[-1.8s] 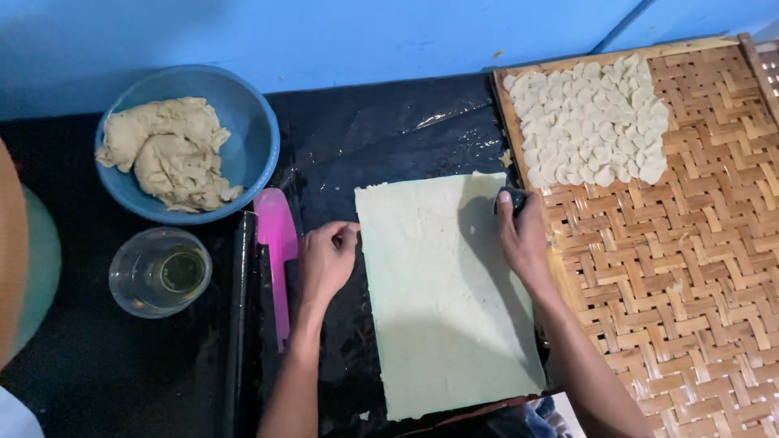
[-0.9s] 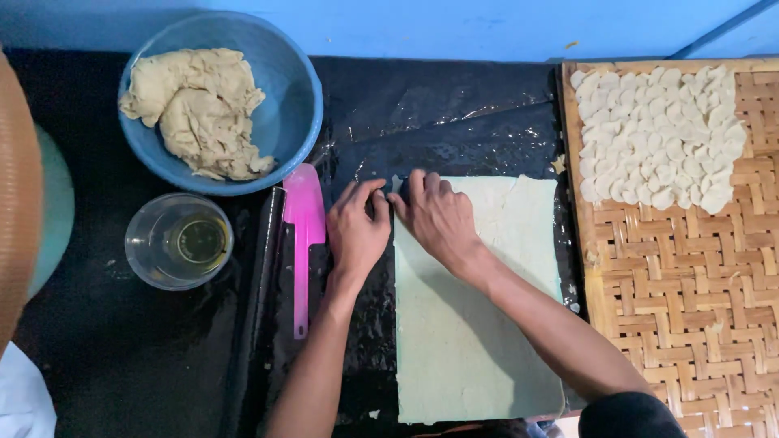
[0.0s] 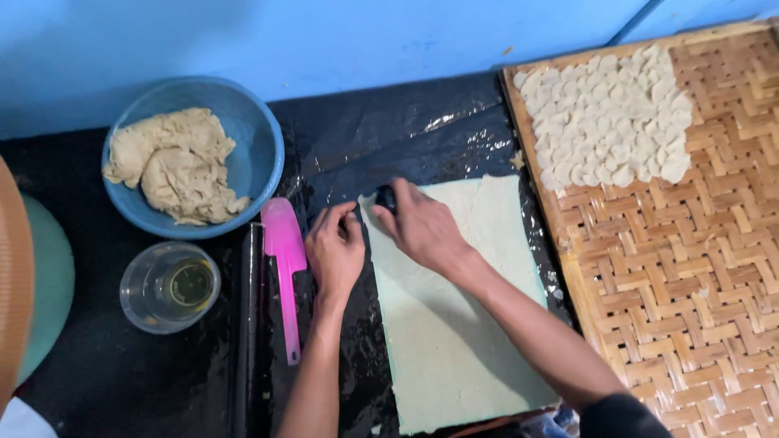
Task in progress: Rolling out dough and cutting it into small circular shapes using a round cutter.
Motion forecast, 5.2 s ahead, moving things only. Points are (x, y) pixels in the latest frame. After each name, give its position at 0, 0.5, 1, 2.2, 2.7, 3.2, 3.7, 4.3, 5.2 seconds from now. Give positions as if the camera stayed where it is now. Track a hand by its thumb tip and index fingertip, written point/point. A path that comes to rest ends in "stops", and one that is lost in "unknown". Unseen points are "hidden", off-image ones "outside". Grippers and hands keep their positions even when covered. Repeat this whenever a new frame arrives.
small black round cutter: (387, 198) (401, 204) (405, 201) (432, 200) (430, 198) (464, 199) (455, 198) (445, 195) (472, 192)
left hand: (348, 213)/(352, 205) (347, 214)/(351, 206) (350, 214)/(354, 206) (349, 215)/(354, 206) (350, 214)/(354, 205) (350, 217)/(355, 208) (349, 217)/(354, 208) (349, 215)/(355, 207) (347, 218)/(336, 205)
right hand: (371, 209)/(393, 192) (394, 216)/(410, 190) (391, 205)/(418, 188) (420, 213)/(444, 193) (414, 203)/(443, 191) (451, 208)/(475, 194) (438, 199)/(464, 196) (434, 197)/(458, 187) (459, 190)/(487, 184)

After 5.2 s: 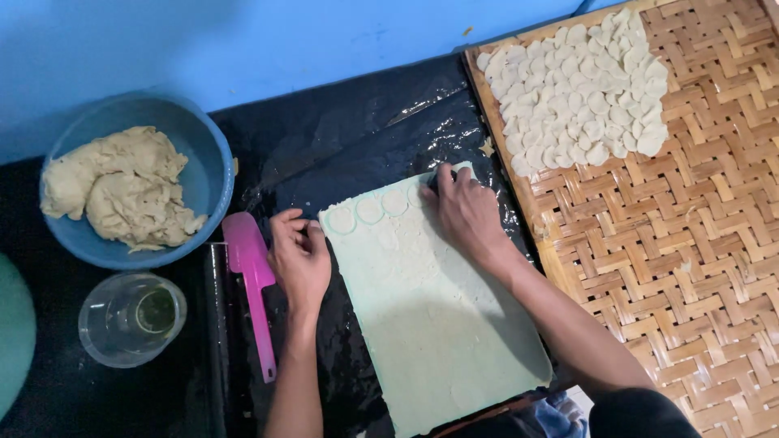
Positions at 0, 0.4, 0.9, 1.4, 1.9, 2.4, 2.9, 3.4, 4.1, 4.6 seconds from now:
small black round cutter: (441, 183) (437, 180) (473, 177) (459, 175) (488, 182) (510, 173) (427, 218) (386, 221) (362, 221) (360, 219)
green board covered with rolled dough: (435, 297) (435, 297) (435, 297) (435, 297) (431, 300) (436, 277) (437, 270) (442, 278) stops
left hand: (313, 224)/(300, 213) (313, 226)/(301, 213) (313, 229)/(300, 214) (310, 227)/(297, 213) (318, 234)/(316, 243) (334, 228)/(339, 200) (334, 202)/(323, 180) (337, 208)/(334, 170) (322, 209)/(337, 186) (327, 207)/(338, 189)
right hand: (426, 182)/(455, 173) (421, 192)/(445, 181) (464, 183)/(489, 161) (440, 184)/(465, 174) (485, 176)/(497, 178) (517, 163)/(515, 168) (419, 218)/(440, 203) (373, 235)/(396, 205) (355, 238)/(373, 211) (349, 236)/(369, 217)

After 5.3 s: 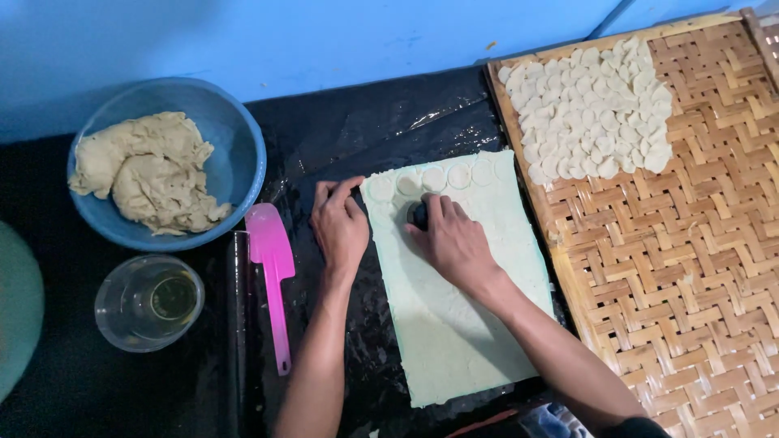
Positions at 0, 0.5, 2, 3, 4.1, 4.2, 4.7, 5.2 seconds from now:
small black round cutter: (419, 214) (405, 204) (431, 199) (460, 193) (487, 198) (484, 196) (481, 192) (492, 194)
right hand: (408, 226)/(432, 201) (393, 210)/(420, 195) (415, 210)/(436, 189) (438, 203)/(466, 186) (477, 207)/(498, 186) (470, 207)/(494, 188) (465, 198)/(489, 192) (478, 190)/(497, 194)

